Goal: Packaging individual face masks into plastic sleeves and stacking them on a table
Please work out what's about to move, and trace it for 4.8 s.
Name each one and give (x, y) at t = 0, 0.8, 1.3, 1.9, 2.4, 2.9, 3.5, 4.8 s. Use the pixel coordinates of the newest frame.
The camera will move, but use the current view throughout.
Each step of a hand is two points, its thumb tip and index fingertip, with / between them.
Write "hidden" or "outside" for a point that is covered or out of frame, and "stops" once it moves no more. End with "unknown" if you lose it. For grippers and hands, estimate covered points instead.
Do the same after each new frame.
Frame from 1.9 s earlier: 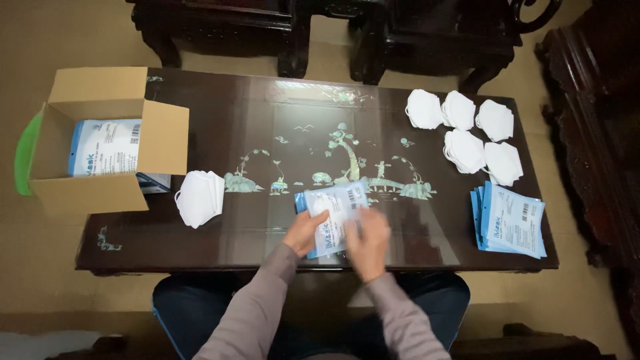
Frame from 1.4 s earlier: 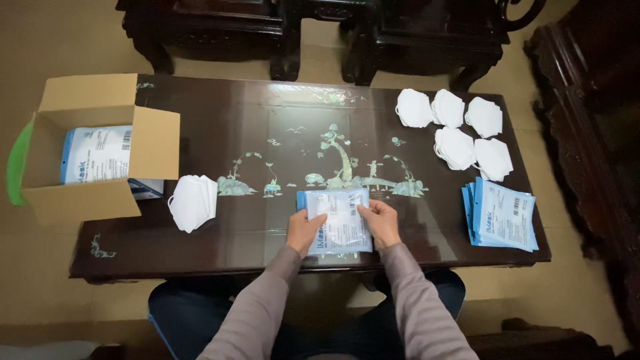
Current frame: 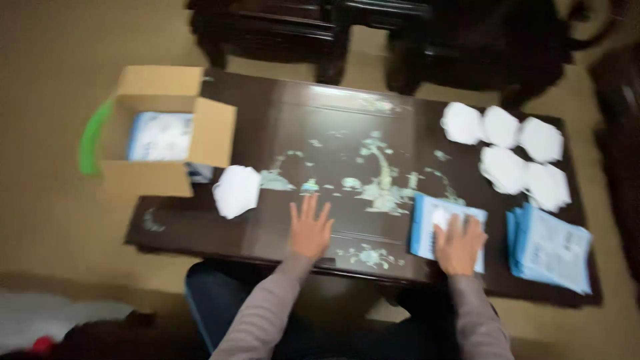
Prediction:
blue and white plastic mask sleeve: (449, 233) (447, 231) (447, 231) (447, 231) (447, 231) (447, 231) (444, 230) (366, 220)
white folded face mask: (235, 191) (235, 186) (329, 209) (353, 196) (342, 223) (336, 216) (347, 221) hidden
left hand: (333, 222)/(329, 205) (244, 194)/(218, 189) (324, 211)/(317, 190) (342, 205)/(339, 202) (337, 225)/(341, 207) (341, 206)/(339, 208) (353, 215)/(350, 217) (369, 210)/(363, 215)
right hand: (436, 227)/(454, 215) (354, 226)/(369, 209) (367, 206)/(367, 192) (352, 210)/(354, 210) (353, 213)/(354, 208) (398, 208)/(405, 204) (420, 230)/(422, 234) (367, 232)/(371, 224)

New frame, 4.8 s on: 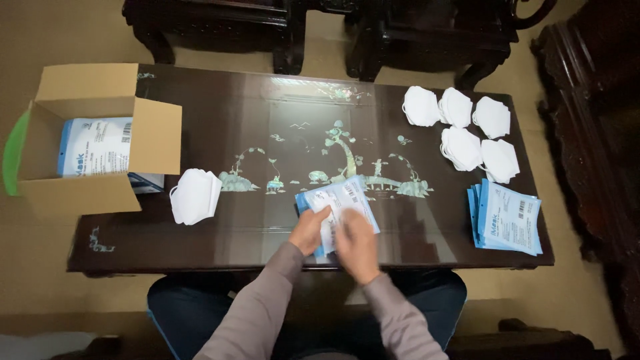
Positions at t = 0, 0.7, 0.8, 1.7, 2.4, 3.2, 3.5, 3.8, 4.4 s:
blue and white plastic mask sleeve: (337, 214) (331, 215) (333, 217) (402, 213) (419, 216) stops
white folded face mask: (193, 196) (193, 196) (193, 196) (193, 196) (193, 196) (194, 194) (231, 194) (302, 206) (319, 189)
left hand: (338, 203)/(334, 208) (321, 213)/(315, 216) (324, 212)/(318, 213) (293, 214)/(285, 197) (255, 197)/(249, 190) (203, 202)/(168, 191) (231, 207)/(220, 203) (294, 212)/(287, 202) (314, 205)/(311, 202)
right hand: (338, 225)/(342, 217) (353, 202)/(364, 192) (331, 209)/(340, 190) (394, 208)/(405, 194) (329, 222)/(337, 204) (322, 223)/(330, 205) (328, 219)/(339, 198) (326, 209)/(321, 197) (325, 201)/(326, 201)

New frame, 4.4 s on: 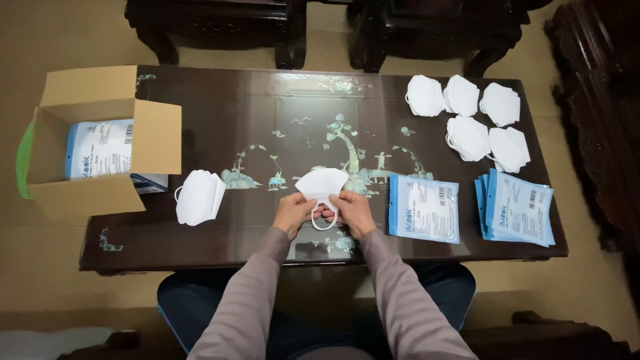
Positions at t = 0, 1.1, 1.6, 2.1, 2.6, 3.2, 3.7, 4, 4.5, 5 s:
blue and white plastic mask sleeve: (424, 208) (425, 208) (386, 203) (374, 206) (362, 208) (348, 216) (339, 213) (344, 216) (344, 215) (398, 211)
white folded face mask: (322, 186) (315, 207) (347, 211) (350, 211) hidden hidden hidden hidden hidden hidden
left hand: (317, 202)/(315, 199) (315, 201)/(315, 202) (349, 206)/(350, 206) (359, 213)/(357, 211) (346, 197)/(361, 208) (345, 210)/(340, 210) (334, 210)/(313, 199) (333, 213)/(329, 194) (333, 216)/(329, 197) (298, 211)/(288, 194)
right hand: (328, 197)/(329, 197) (392, 208)/(413, 201) (369, 219)/(370, 216) (361, 215)/(366, 215) (349, 221)/(351, 224) (374, 204)/(375, 196) (362, 199)/(371, 186) (336, 215)/(344, 196) (337, 213)/(359, 194) (398, 211)/(406, 192)

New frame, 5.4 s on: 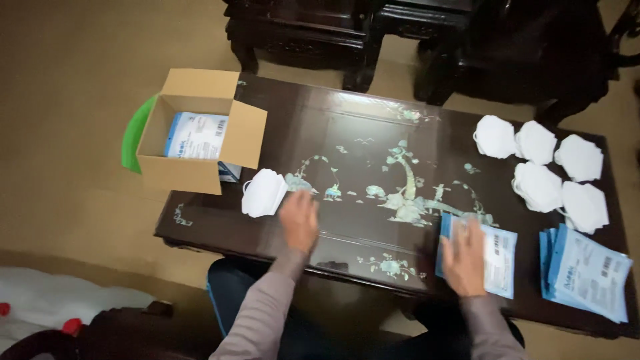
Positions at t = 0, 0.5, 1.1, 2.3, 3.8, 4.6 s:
blue and white plastic mask sleeve: (477, 255) (475, 253) (475, 253) (475, 253) (425, 234) (386, 228)
white folded face mask: (263, 193) (263, 190) (371, 213) (361, 225) hidden hidden
left hand: (315, 200)/(313, 193) (267, 197)/(248, 193) (363, 204)/(348, 195) (365, 217)/(365, 220) (406, 219)/(418, 237) (382, 225)/(372, 223)
right hand: (445, 240)/(456, 222) (379, 232)/(395, 216) (373, 222)/(372, 225) (385, 225)/(390, 220) (406, 243)/(408, 249) (410, 225)/(411, 227)

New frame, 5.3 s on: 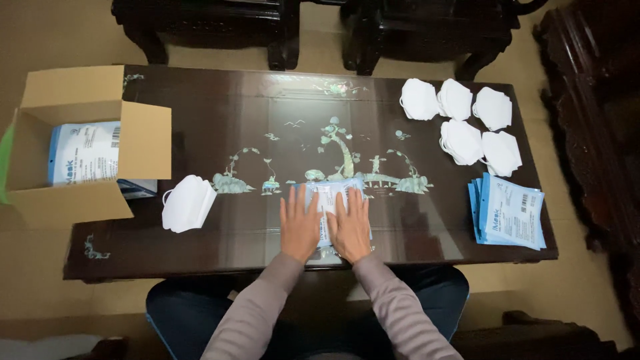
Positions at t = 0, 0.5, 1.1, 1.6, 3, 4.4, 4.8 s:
blue and white plastic mask sleeve: (335, 213) (361, 208) (419, 211) (417, 210) (417, 210) (417, 207) (388, 207)
white folded face mask: (187, 203) (187, 203) (187, 203) (190, 198) (311, 198) (307, 210) (340, 215)
left hand: (319, 212)/(317, 194) (291, 207)/(285, 192) (289, 213)/(279, 195) (188, 205)/(163, 202) (305, 195)/(299, 197) (307, 206)/(307, 206) (340, 212)/(341, 212)
right hand: (328, 213)/(338, 194) (359, 208)/(366, 190) (389, 207)/(392, 197) (332, 215)/(342, 198) (319, 207)/(319, 207) (383, 209)/(406, 199) (369, 219)/(371, 218)

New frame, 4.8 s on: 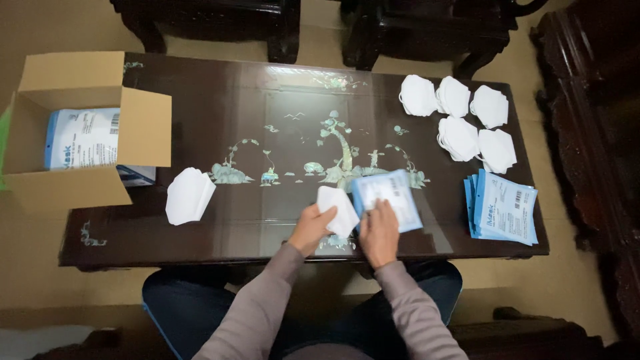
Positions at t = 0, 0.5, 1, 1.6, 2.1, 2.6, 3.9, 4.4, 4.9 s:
blue and white plastic mask sleeve: (386, 203) (370, 207) (347, 214) (333, 213) (333, 205) (372, 203) (427, 208) stops
white folded face mask: (188, 195) (188, 195) (188, 195) (188, 195) (188, 195) (188, 195) (189, 195) (189, 196) (261, 201)
left hand: (338, 208)/(340, 207) (352, 218)/(349, 216) (346, 204)/(343, 210) (322, 213)/(314, 215) (325, 214)/(323, 195) (294, 204)/(286, 186) (195, 202)/(168, 199) (196, 202)/(167, 199) (251, 203)/(247, 198)
right hand: (366, 215)/(369, 214) (359, 216)/(364, 214) (343, 228)/(350, 222) (354, 205)/(358, 203) (332, 208)/(345, 192) (371, 207)/(381, 191) (337, 204)/(352, 187) (338, 203)/(353, 187) (331, 196)/(331, 186)

